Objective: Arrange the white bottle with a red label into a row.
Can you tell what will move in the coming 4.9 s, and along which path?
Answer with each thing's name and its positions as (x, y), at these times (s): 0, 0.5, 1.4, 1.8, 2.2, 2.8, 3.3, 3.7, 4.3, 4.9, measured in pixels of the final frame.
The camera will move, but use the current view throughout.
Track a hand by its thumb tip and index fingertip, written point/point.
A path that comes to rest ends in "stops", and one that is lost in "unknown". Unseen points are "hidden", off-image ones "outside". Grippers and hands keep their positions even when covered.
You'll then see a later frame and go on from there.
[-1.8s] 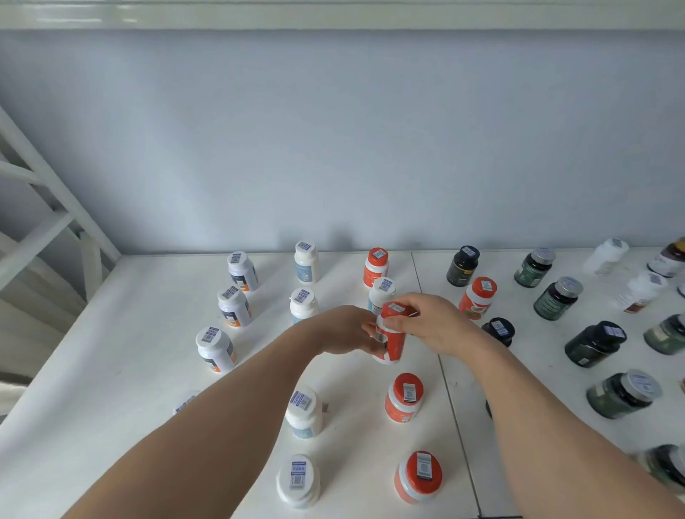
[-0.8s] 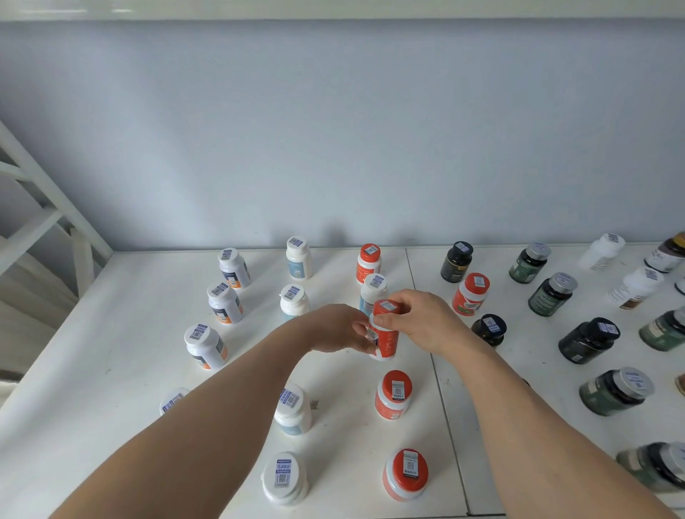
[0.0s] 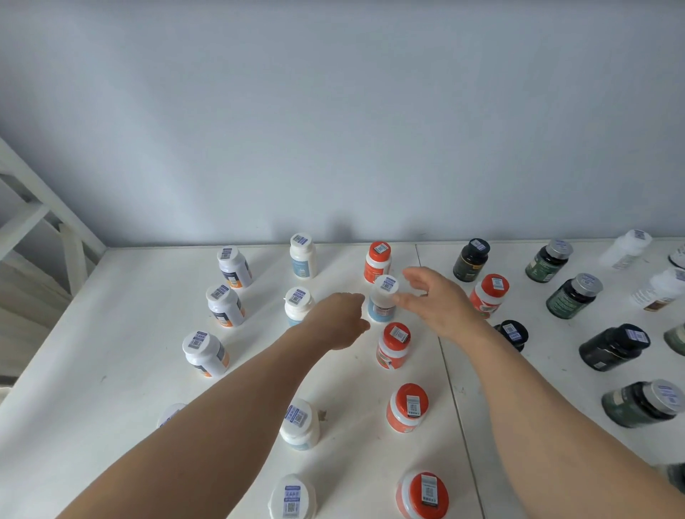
white bottle with blue label: (383, 297) (389, 279) (390, 282) (367, 320) (337, 361) (296, 359) stops
white bottle with red label and cap: (377, 261) (377, 261) (377, 261) (377, 261) (377, 261) (377, 261) (377, 261) (377, 261) (380, 250) (376, 245)
left hand: (369, 317)/(361, 295) (384, 304)/(379, 287) (370, 307)/(367, 283) (333, 324)/(322, 318) (302, 355)/(295, 343) (271, 357)/(265, 351) (300, 307)/(296, 298) (347, 271)/(342, 255) (368, 274)/(358, 251) (374, 271)/(376, 262)
right hand: (389, 292)/(402, 266) (385, 274)/(389, 254) (384, 271)/(392, 255) (361, 313)/(367, 285) (328, 357)/(337, 328) (284, 362)/(301, 333) (333, 291)/(345, 275) (374, 258)/(386, 226) (374, 242)/(380, 230) (367, 221)/(385, 234)

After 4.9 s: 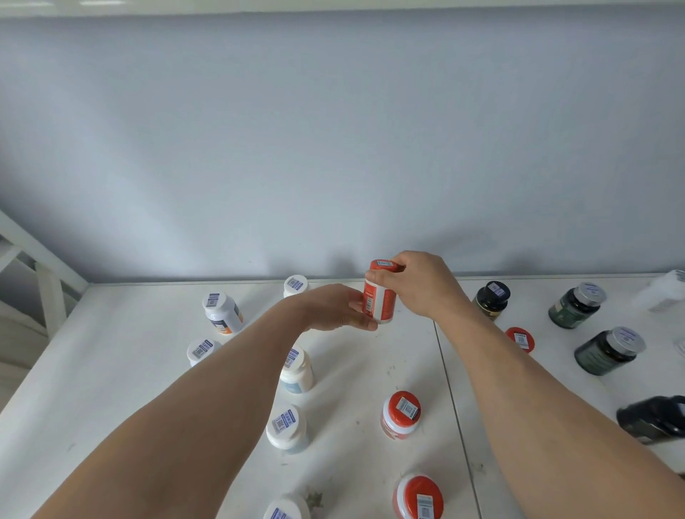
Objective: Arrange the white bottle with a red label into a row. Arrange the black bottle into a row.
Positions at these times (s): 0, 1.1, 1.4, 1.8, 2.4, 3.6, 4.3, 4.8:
left hand: (378, 324)/(381, 309) (363, 309)/(354, 293) (388, 330)/(379, 314) (462, 480)/(444, 422) outside outside outside outside
right hand: (369, 268)/(391, 281) (380, 286)/(381, 275) (401, 326)/(403, 325) (490, 462)/(478, 427) outside outside outside outside

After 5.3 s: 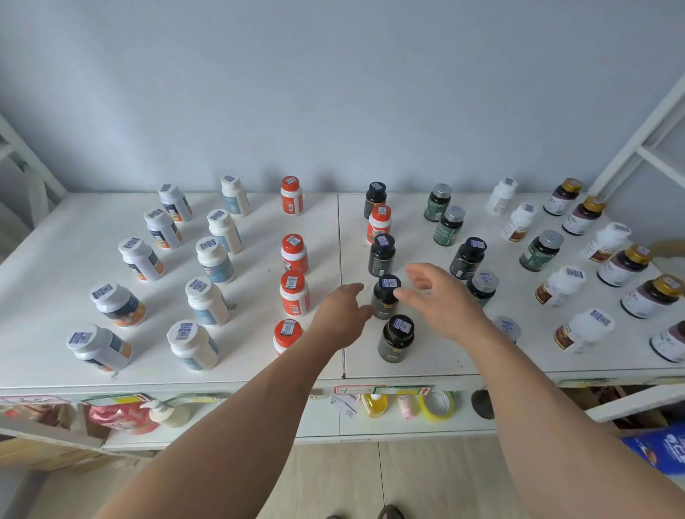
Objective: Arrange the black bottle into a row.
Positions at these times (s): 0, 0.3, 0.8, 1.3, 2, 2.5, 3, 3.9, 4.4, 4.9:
black bottle with gold lettering: (385, 296) (385, 293) (389, 276) (390, 279) (387, 294) stops
black bottle with gold lettering: (381, 255) (381, 255) (381, 255) (381, 255) (381, 255) (382, 254) (385, 237) (382, 241) (381, 249) (381, 249)
left hand: (372, 304)/(360, 279) (381, 313)/(367, 283) (388, 303)/(388, 289) (389, 304)/(388, 293) (370, 296)/(367, 271) (373, 260)/(362, 238) (381, 258)/(383, 248) (373, 261)/(372, 247) (364, 242)/(356, 225) (376, 234)/(373, 228)
right hand: (396, 290)/(404, 267) (382, 288)/(382, 265) (380, 253)/(387, 253) (383, 256)/(389, 259) (382, 294)/(384, 267) (379, 249)/(377, 228) (378, 212)/(385, 217) (378, 229)/(377, 220) (380, 216)/(387, 202) (374, 209)/(376, 200)

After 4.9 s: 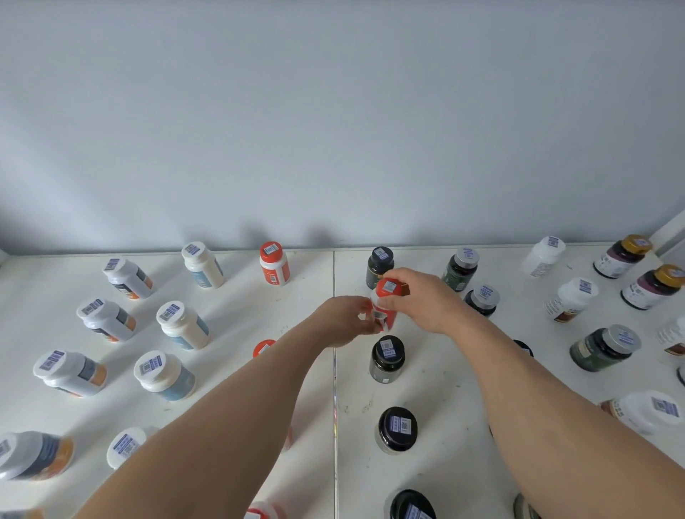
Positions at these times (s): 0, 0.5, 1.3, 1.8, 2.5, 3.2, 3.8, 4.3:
white bottle with red label and cap: (386, 303) (392, 294) (384, 293) (324, 296) (275, 300) stops
left hand: (381, 327)/(377, 311) (387, 321)/(390, 311) (363, 300)/(358, 285) (294, 292)/(287, 285) (246, 281)/(244, 276) (290, 271)/(285, 267) (363, 288)/(352, 268) (370, 275)/(372, 268)
right hand: (378, 298)/(380, 279) (381, 275)/(398, 286) (372, 287)/(382, 274) (306, 295)/(320, 276) (256, 298)/(272, 276) (316, 260)/(332, 237) (376, 267)/(379, 248) (366, 239)/(380, 241)

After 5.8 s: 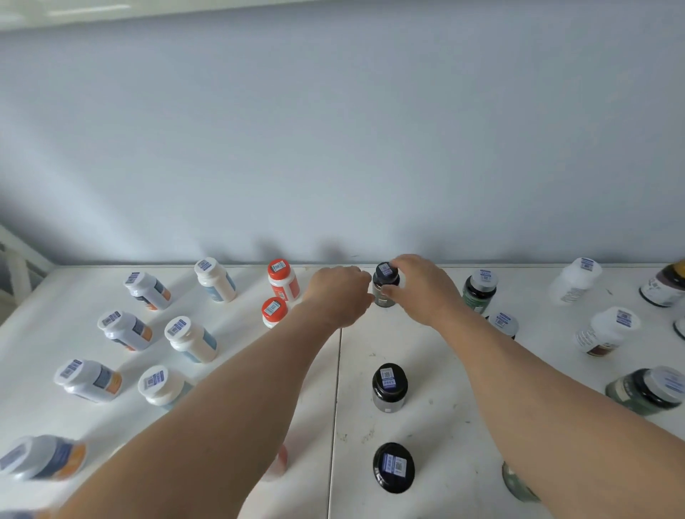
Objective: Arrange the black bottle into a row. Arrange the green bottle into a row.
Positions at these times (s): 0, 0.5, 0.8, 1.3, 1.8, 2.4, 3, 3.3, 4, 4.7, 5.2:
green bottle with silver cap: (517, 484) (517, 484) (517, 484) (517, 484) (517, 484) (517, 484) (517, 484) (517, 484) (517, 484) (517, 484) (547, 476)
left hand: (371, 287)/(359, 281) (397, 341)/(390, 318) (444, 452)/(425, 414) outside outside outside outside outside outside outside/(497, 477) outside/(533, 483)
right hand: (384, 285)/(389, 268) (411, 349)/(412, 325) (462, 457)/(465, 409) outside outside outside outside outside outside outside/(586, 464) (554, 495)/(546, 444)

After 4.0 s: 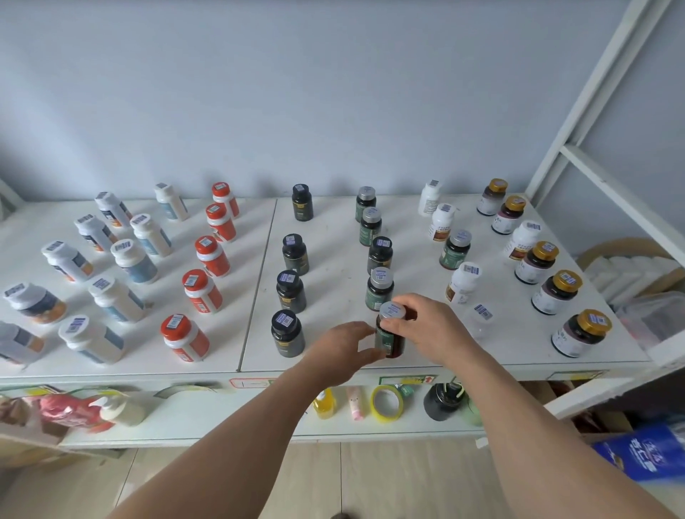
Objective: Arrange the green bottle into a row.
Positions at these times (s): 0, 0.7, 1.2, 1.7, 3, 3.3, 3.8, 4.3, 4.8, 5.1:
left hand: (383, 348)/(375, 327) (363, 312)/(355, 290) (386, 299)/(376, 293) (379, 298)/(381, 290) (369, 267)/(359, 253) (377, 267)/(370, 254) (381, 262)/(382, 254) (370, 260)/(362, 246) (361, 245)/(351, 232) (359, 233)/(349, 221)
right hand: (382, 320)/(389, 305) (382, 283)/(392, 261) (373, 276)/(378, 260) (370, 258)/(383, 264) (377, 254)/(377, 233) (375, 233)/(377, 223) (374, 220)/(377, 221) (376, 233)/(375, 222) (377, 225)/(378, 211) (371, 214)/(375, 200)

